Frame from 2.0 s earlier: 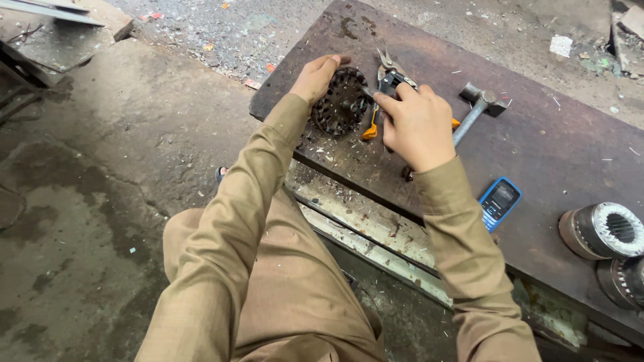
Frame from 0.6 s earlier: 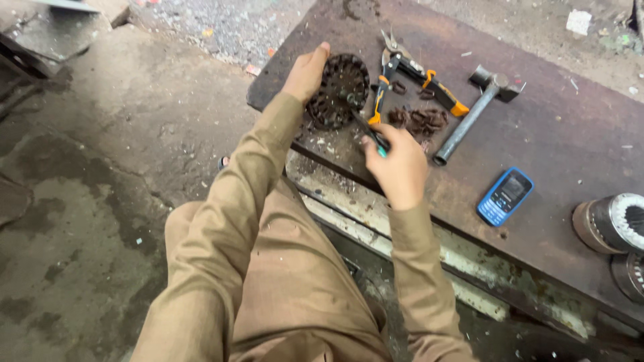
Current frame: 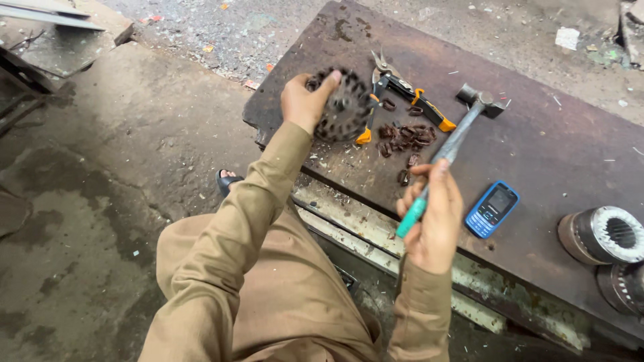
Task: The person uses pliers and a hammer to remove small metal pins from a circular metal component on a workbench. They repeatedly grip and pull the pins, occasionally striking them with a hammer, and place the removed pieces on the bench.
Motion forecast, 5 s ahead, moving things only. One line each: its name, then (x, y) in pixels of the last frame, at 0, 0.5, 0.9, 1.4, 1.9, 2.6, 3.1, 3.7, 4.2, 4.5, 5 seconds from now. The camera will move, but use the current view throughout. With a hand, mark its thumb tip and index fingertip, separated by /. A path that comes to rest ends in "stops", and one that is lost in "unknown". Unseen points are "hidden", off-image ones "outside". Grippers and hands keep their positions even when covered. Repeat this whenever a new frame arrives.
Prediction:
round slotted metal stator with shaft: (338, 105) (337, 92) (343, 99) (344, 103) (345, 101) (345, 100) (349, 101) (346, 108) (346, 108) (344, 104) (338, 94)
needle-nose pliers with one green handle: (435, 171) (445, 183) (470, 111) (449, 80) (412, 109) (392, 119) (427, 144) (392, 127) (442, 145) (419, 122) (454, 188)
left hand: (342, 70)/(325, 79) (319, 65)/(320, 79) (328, 71)/(321, 88) (332, 75)/(319, 89) (336, 76)/(326, 90) (338, 76)/(327, 92) (340, 76)/(326, 89) (342, 79)/(330, 88) (343, 77)/(327, 88) (342, 80)/(328, 94) (323, 59)/(320, 75)
right hand: (446, 165)/(417, 172) (460, 171)/(430, 175) (466, 112)/(470, 103) (445, 81)/(449, 72) (405, 108)/(403, 115) (384, 131)/(384, 142) (412, 137)/(411, 137) (390, 138)/(380, 152) (440, 111)/(419, 122) (412, 123)/(434, 108) (454, 194)/(431, 195)

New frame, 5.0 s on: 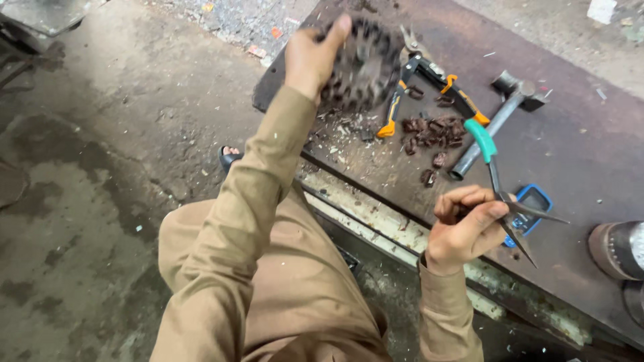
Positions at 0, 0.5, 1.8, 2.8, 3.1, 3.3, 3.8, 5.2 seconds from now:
round slotted metal stator with shaft: (358, 64) (350, 44) (349, 85) (319, 69) (365, 81) (374, 118) (368, 130) (368, 130)
needle-nose pliers with one green handle: (500, 196) (489, 186) (382, 226) (378, 242) (389, 241) (391, 237) (450, 182) (454, 173)
left hand: (345, 22)/(338, 41) (328, 8)/(326, 32) (340, 56)/(327, 62) (291, 48)/(303, 52) (358, 106)/(368, 80) (367, 138)/(381, 128) (351, 81)/(357, 71) (358, 99)/(372, 102)
right hand: (502, 206)/(470, 199) (497, 202)/(463, 204) (400, 231)/(392, 247) (378, 249)/(370, 251) (381, 255)/(379, 256) (376, 256)/(376, 254) (443, 200)/(460, 200) (442, 181)/(446, 182)

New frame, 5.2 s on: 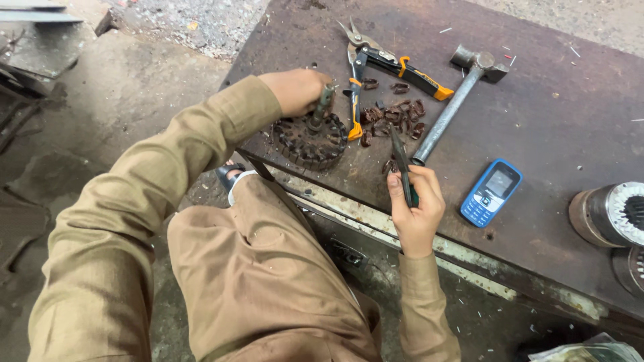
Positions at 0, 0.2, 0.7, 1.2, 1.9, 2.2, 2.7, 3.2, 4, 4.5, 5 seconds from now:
round slotted metal stator with shaft: (311, 138) (311, 138) (311, 138) (302, 130) (276, 154) (276, 160) (282, 160) (298, 143) stops
needle-nose pliers with one green handle: (402, 167) (402, 167) (403, 167) (402, 163) (344, 184) (355, 186) (333, 183) (310, 229) (331, 200) (321, 192) (360, 256)
left hand: (313, 105)/(326, 106) (320, 82)/(328, 78) (308, 111)/(319, 105) (289, 133)/(279, 118) (309, 178)/(287, 163) (312, 184)/(287, 168) (297, 154)/(286, 144) (310, 110)/(312, 97) (306, 113)/(304, 102) stops
right hand: (391, 177)/(397, 177) (390, 177)/(397, 178) (391, 176)/(397, 176) (390, 176)/(396, 177) (346, 199)/(360, 193) (349, 200)/(366, 189) (326, 197)/(345, 197) (308, 239)/(317, 238) (328, 213)/(343, 216) (323, 202)/(326, 218) (356, 267)/(356, 276)

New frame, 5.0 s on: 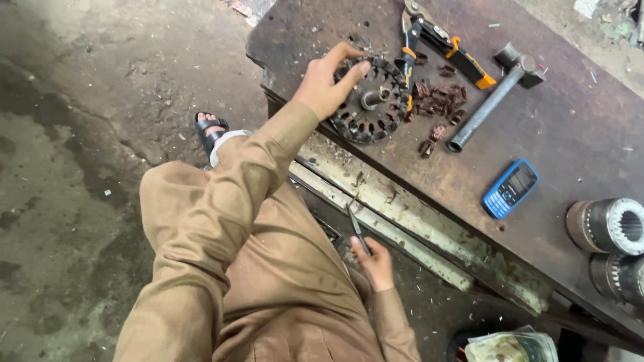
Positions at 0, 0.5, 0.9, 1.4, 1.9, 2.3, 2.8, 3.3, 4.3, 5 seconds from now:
needle-nose pliers with one green handle: (358, 231) (376, 176) (393, 148) (372, 230) (392, 151) (391, 144) (372, 215) (411, 163) (421, 208) (419, 134)
right hand: (354, 242)/(351, 250) (375, 195)/(377, 201) (389, 156)/(403, 166) (364, 236)/(377, 242) (390, 160)/(398, 168) (394, 153)/(398, 170) (371, 223)/(374, 225) (413, 181)/(418, 176) (381, 199)/(405, 212) (425, 160)/(437, 155)

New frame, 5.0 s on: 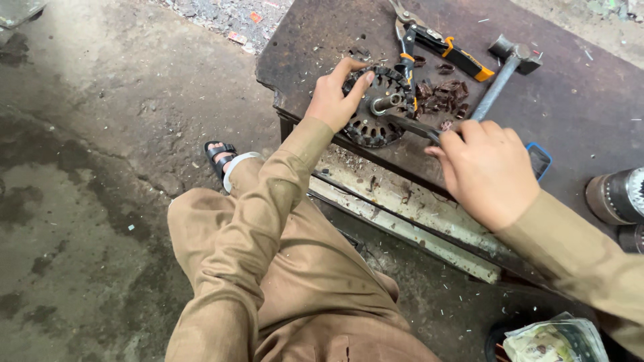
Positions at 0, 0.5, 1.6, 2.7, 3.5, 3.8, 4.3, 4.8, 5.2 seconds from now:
round slotted metal stator with shaft: (376, 107) (378, 105) (375, 103) (372, 92) (372, 102) stops
needle-nose pliers with one green handle: (427, 132) (409, 133) (399, 142) (562, 179) (543, 112) (544, 118) stops
black and orange tin snips: (423, 39) (423, 39) (423, 39) (423, 39) (423, 39) (423, 39) (423, 39) (410, 33) (417, 38)
left hand: (370, 77)/(362, 68) (369, 74)/(361, 65) (367, 75)/(360, 65) (374, 132)/(368, 127) (348, 94)/(331, 86) (351, 98)/(323, 86) (353, 97)/(329, 95) (350, 106)/(326, 103) (353, 104)/(329, 98)
right hand: (435, 156)/(446, 150) (408, 149)/(428, 143) (393, 149)/(407, 152) (572, 182)/(553, 190) (545, 101)/(567, 94) (481, 71)/(495, 71) (502, 62)/(510, 76) (400, 66)/(417, 60) (387, 68)/(414, 66)

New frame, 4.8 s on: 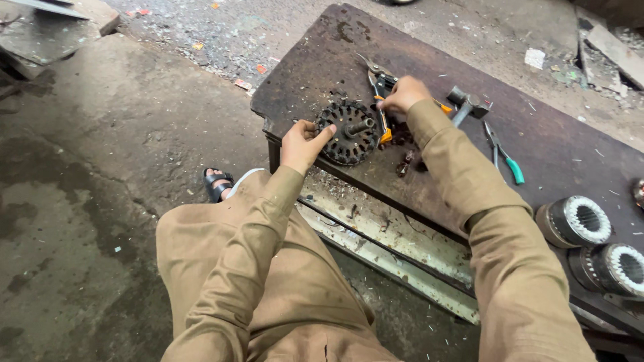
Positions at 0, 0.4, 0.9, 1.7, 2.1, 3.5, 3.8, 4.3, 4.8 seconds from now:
black and orange tin snips: (387, 82) (393, 86) (410, 74) (394, 227) (392, 224) (350, 217) (350, 216) (350, 210) (330, 212)
left hand: (333, 130)/(315, 130) (335, 128)/(317, 126) (331, 124)/(315, 124) (414, 247)/(401, 198) (393, 255)/(381, 235) (355, 115)/(370, 98) stops
right hand: (380, 107)/(394, 104) (369, 108)/(392, 108) (406, 61)/(420, 73) (392, 266)/(420, 249) (368, 256)/(378, 245) (338, 261)/(340, 263) (340, 261)/(341, 265) (346, 252)/(343, 262) (303, 247)/(304, 253)

